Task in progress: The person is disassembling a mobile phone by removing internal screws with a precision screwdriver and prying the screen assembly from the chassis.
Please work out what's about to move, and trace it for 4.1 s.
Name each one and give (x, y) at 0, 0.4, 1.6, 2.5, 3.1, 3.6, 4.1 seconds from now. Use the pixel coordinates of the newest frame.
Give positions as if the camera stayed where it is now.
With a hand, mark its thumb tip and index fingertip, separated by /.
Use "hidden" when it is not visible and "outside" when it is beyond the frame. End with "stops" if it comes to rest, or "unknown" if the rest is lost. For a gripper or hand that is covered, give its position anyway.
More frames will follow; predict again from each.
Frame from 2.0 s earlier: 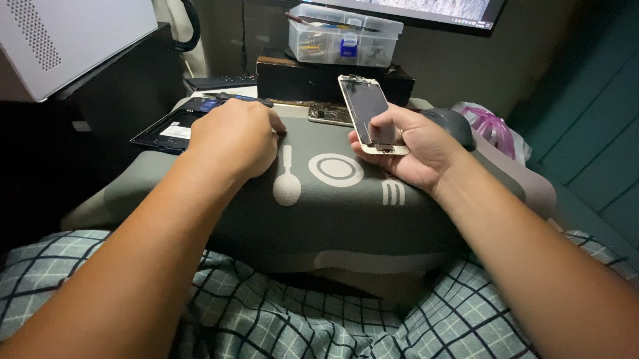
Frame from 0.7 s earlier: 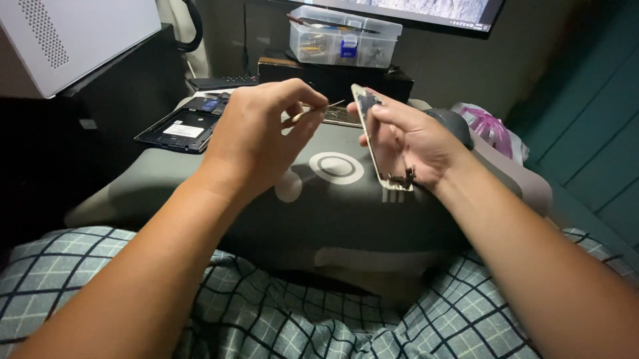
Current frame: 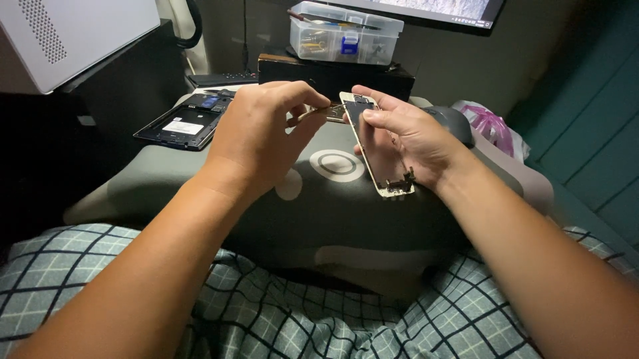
white phone screen assembly: (377, 146) (377, 146) (371, 156) (373, 152) (372, 150) (383, 130) (380, 131)
gold precision screwdriver: (305, 116) (304, 116) (296, 118) hidden hidden (277, 109) (317, 127)
left hand: (323, 116)/(328, 110) (322, 117)/(326, 112) (313, 119)/(312, 122) (273, 128)/(282, 120) (265, 139)/(271, 133) (282, 112)/(285, 103) (334, 129)/(338, 127)
right hand: (365, 114)/(353, 91) (365, 114)/(353, 91) (353, 129)/(342, 100) (360, 124)/(352, 97) (360, 124)/(352, 98) (370, 112)/(365, 104) (370, 113)/(350, 109)

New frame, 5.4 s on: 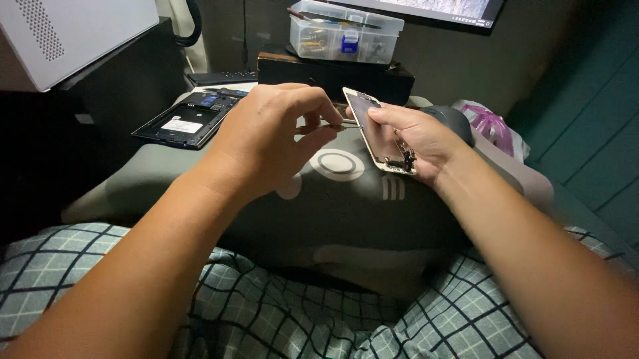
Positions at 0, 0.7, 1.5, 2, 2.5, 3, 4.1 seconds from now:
gold precision screwdriver: (318, 128) (317, 136) (311, 141) (311, 141) (312, 143) (298, 120) hidden
left hand: (334, 130)/(338, 127) (331, 133)/(325, 134) (333, 146)/(337, 131) (332, 146)/(338, 131) (333, 145)/(340, 132) (315, 126)/(321, 122) (275, 137)/(278, 127)

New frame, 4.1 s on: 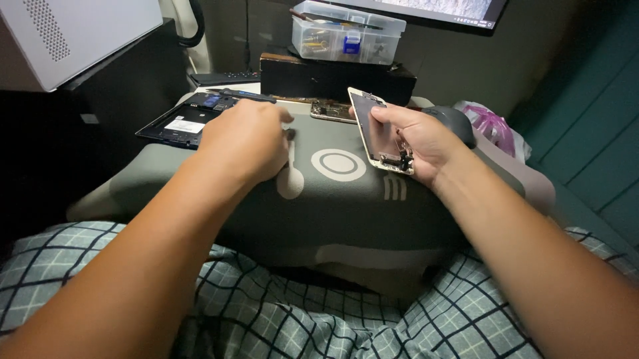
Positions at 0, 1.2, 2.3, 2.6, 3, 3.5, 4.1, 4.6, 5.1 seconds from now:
white phone screen assembly: (380, 133) (379, 133) (379, 133) (367, 129) (367, 126) (365, 128) (364, 129) (369, 119) (349, 114)
gold precision screwdriver: hidden (313, 133) (267, 103) (256, 95) (272, 101) hidden hidden (287, 97) (263, 82)
left hand: (277, 136)/(280, 127) (333, 133)/(334, 129) (278, 132)/(286, 122) (262, 99)/(265, 91) (281, 104)/(279, 101) (268, 125)/(273, 115) (275, 134)/(285, 124) (315, 106)/(300, 123) (290, 90)/(265, 110)
right hand: (371, 112)/(364, 108) (371, 113)/(363, 109) (369, 111)/(363, 107) (379, 111)/(378, 106) (386, 108)/(385, 100) (383, 111)/(380, 102) (382, 112)/(380, 104) (390, 104)/(390, 99) (408, 69)/(330, 109)

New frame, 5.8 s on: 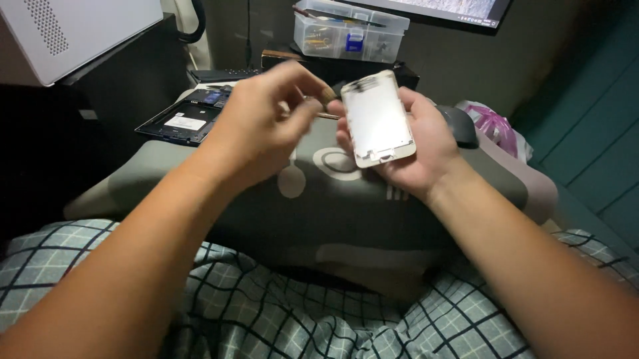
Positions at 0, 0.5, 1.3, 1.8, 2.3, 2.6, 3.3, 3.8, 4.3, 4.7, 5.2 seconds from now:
white phone screen assembly: (377, 119) (392, 117) (386, 125) stops
gold precision screwdriver: (312, 101) (302, 100) (306, 110) (326, 98) (334, 103) (336, 103) (358, 113) (354, 115) (356, 111) (347, 112) (287, 66)
left hand: (319, 104)/(329, 101) (320, 106)/(317, 98) (325, 121)/(319, 62) (344, 102)/(317, 55) (358, 108)/(330, 60) (358, 111)/(334, 62) (357, 110)/(366, 33) (364, 103)/(365, 52) (357, 109)/(371, 40) (358, 113)/(356, 46) (314, 73)/(274, 21)
right hand: (393, 87)/(344, 93) (409, 93)/(365, 92) (404, 106)/(368, 95) (395, 103)/(364, 100) (396, 102)/(367, 98) (397, 99)/(362, 97) (394, 100)/(362, 98) (394, 99)/(363, 98) (391, 98)/(362, 97) (394, 101)/(367, 99) (395, 102)/(359, 99)

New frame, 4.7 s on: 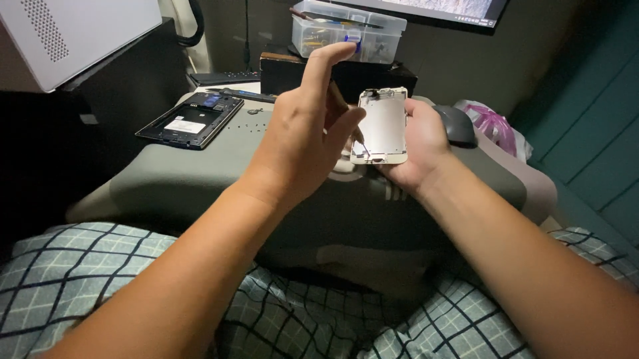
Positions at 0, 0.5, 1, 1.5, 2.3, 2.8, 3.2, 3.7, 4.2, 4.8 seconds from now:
gold precision screwdriver: (345, 114) (286, 69) (266, 74) (247, 55) (329, 95) (342, 104) (345, 106) (362, 112) stops
left hand: (357, 115)/(354, 49) (313, 76)/(272, 25) (282, 84)/(270, 82) (269, 60)/(254, 59) (351, 101)/(322, 51) (361, 107)/(335, 59) (363, 111)/(340, 58) (370, 115)/(370, 51) (370, 117)/(378, 52) (376, 126)/(372, 45)
right hand: (393, 102)/(366, 100) (394, 103)/(358, 101) (394, 103)/(357, 102) (397, 103)/(355, 103) (386, 97)/(351, 97) (386, 98)/(360, 98) stops

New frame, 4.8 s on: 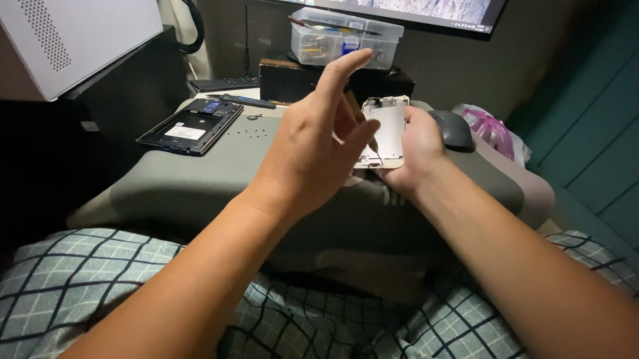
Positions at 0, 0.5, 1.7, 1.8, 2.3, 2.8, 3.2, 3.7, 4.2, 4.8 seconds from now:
gold precision screwdriver: (360, 120) (328, 95) (250, 62) (244, 56) (278, 82) (239, 51) (354, 129) (355, 148) (358, 155) (354, 158)
left hand: (373, 131)/(368, 53) (342, 107)/(309, 30) (263, 65)/(257, 62) (258, 62)/(253, 58) (285, 91)/(281, 88) (247, 47)/(248, 49) (358, 146)/(350, 144) (362, 165)/(355, 163) (358, 177)/(352, 175) (358, 173)/(352, 174)
right hand: (384, 106)/(355, 106) (389, 108)/(358, 110) (395, 108)/(355, 111) (395, 108)/(356, 111) (394, 108)/(356, 111) (393, 109)/(357, 111) (393, 108)/(358, 107) (383, 101)/(353, 106) (377, 96)/(340, 110) (378, 97)/(341, 109)

